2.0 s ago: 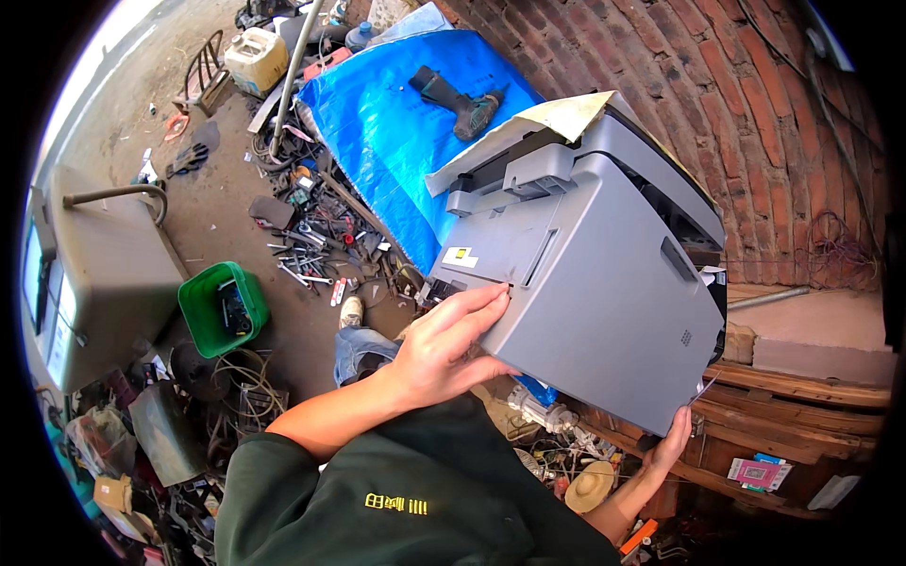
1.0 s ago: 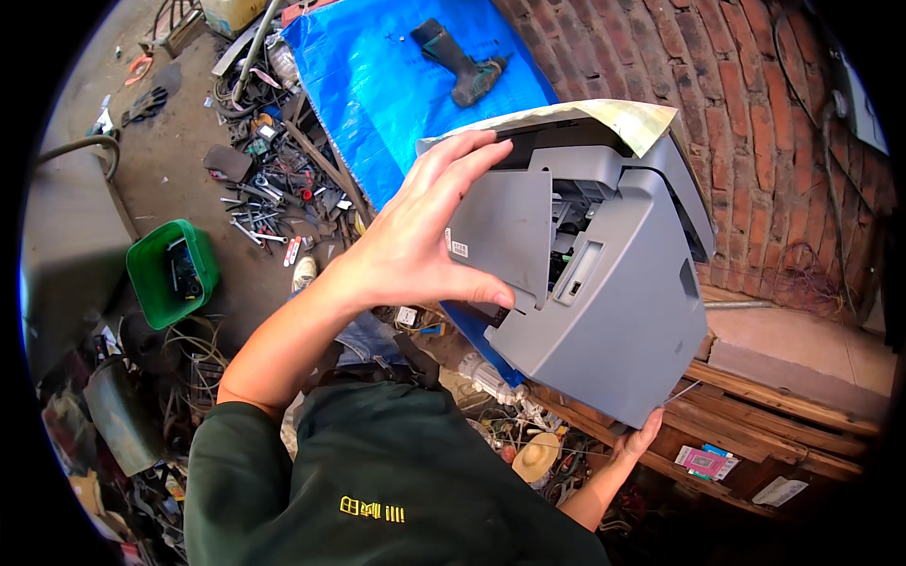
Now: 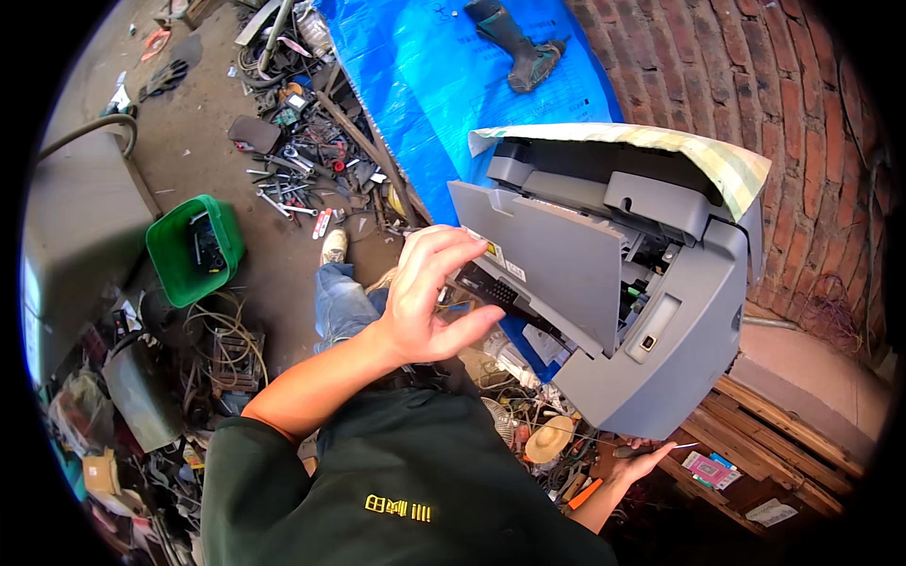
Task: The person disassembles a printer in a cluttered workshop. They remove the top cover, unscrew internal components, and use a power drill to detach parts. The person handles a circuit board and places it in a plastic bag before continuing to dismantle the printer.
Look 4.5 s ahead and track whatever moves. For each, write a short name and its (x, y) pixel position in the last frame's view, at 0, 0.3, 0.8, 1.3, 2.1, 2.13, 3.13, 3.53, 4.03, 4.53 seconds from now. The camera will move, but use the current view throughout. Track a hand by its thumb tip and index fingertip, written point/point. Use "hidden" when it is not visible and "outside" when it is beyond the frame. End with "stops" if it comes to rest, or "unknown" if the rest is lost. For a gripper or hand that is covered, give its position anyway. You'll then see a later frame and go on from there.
teal cordless drill: (518, 50) (518, 50) (518, 50) (518, 50) (518, 50) (518, 50) (514, 63) outside (347, 46) (399, 63)
gray hinged printer cover panel: (545, 262) (539, 255) (539, 255) (539, 255) (539, 255) (539, 255) (539, 255) (539, 255) (539, 255) (535, 229)
black and yellow screwdriver: (644, 451) (592, 435) (508, 402) (567, 310) hidden hidden hidden hidden hidden hidden
left hand: (497, 313)/(483, 247) (396, 341)/(390, 320) (378, 406)/(370, 385) (346, 411)/(332, 390) (230, 345)/(220, 325) (227, 341)/(218, 321) (509, 52)/(525, 45) outside (315, 79)/(343, 90) (379, 98)/(387, 121)
right hand: (676, 439)/(656, 431) (519, 419)/(520, 419) (503, 398)/(502, 392) (549, 317)/(563, 313) (500, 378)/(497, 380) (494, 381)/(491, 383) (320, 455)/(319, 461) (363, 428)/(361, 425) (573, 325)/(634, 310) (582, 243)/(603, 260)

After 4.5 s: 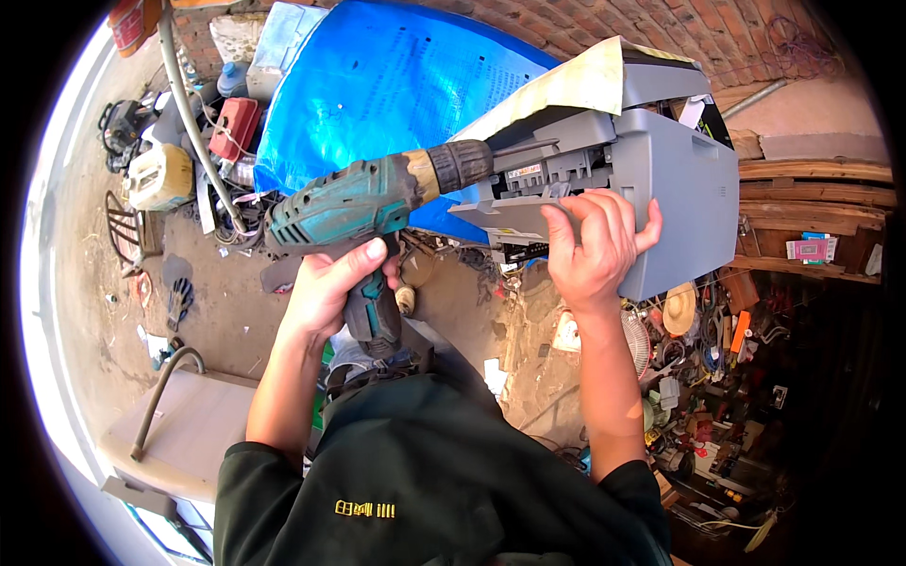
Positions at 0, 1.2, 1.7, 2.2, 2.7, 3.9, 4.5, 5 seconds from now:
teal cordless drill: (365, 215) (447, 210) (452, 208) (453, 208) (447, 203) (439, 183) (438, 196) (436, 202)
gray hinged printer cover panel: (517, 216) (543, 228) stops
left hand: (378, 246)/(388, 243) (449, 230)/(470, 243) (454, 231)/(472, 242) (453, 233)/(470, 245) (458, 237)/(463, 229) (452, 228)/(449, 199) (463, 238)/(454, 206) (455, 240)/(454, 211)
right hand: (546, 209)/(566, 210) (616, 234)/(643, 209) (615, 232)/(642, 209) (615, 232)/(641, 210) (665, 187)/(695, 152) (655, 154)/(674, 119) stops

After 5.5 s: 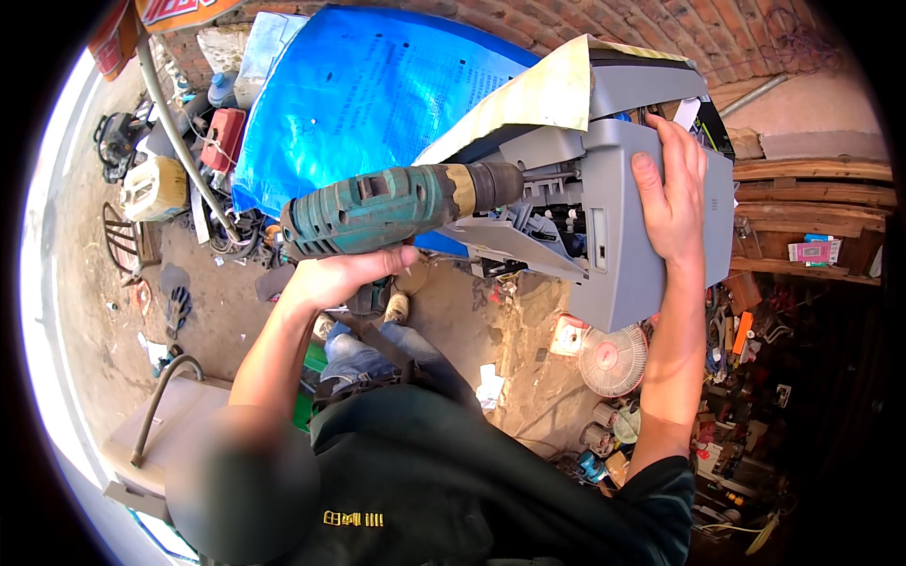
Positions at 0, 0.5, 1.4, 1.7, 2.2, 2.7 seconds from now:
teal cordless drill: (385, 212) (381, 215) (330, 235) (266, 183) (310, 120) (310, 106)
left hand: (410, 258)/(409, 223) (409, 256)/(406, 230) (355, 267)/(362, 229) (288, 177)/(293, 176) (324, 121)/(319, 127) (342, 141)/(321, 126)
right hand: (633, 157)/(654, 120) (581, 194)/(587, 182) (578, 192)/(580, 194) (466, 161)/(475, 168) (373, 136)/(379, 132) (352, 241)/(363, 218)

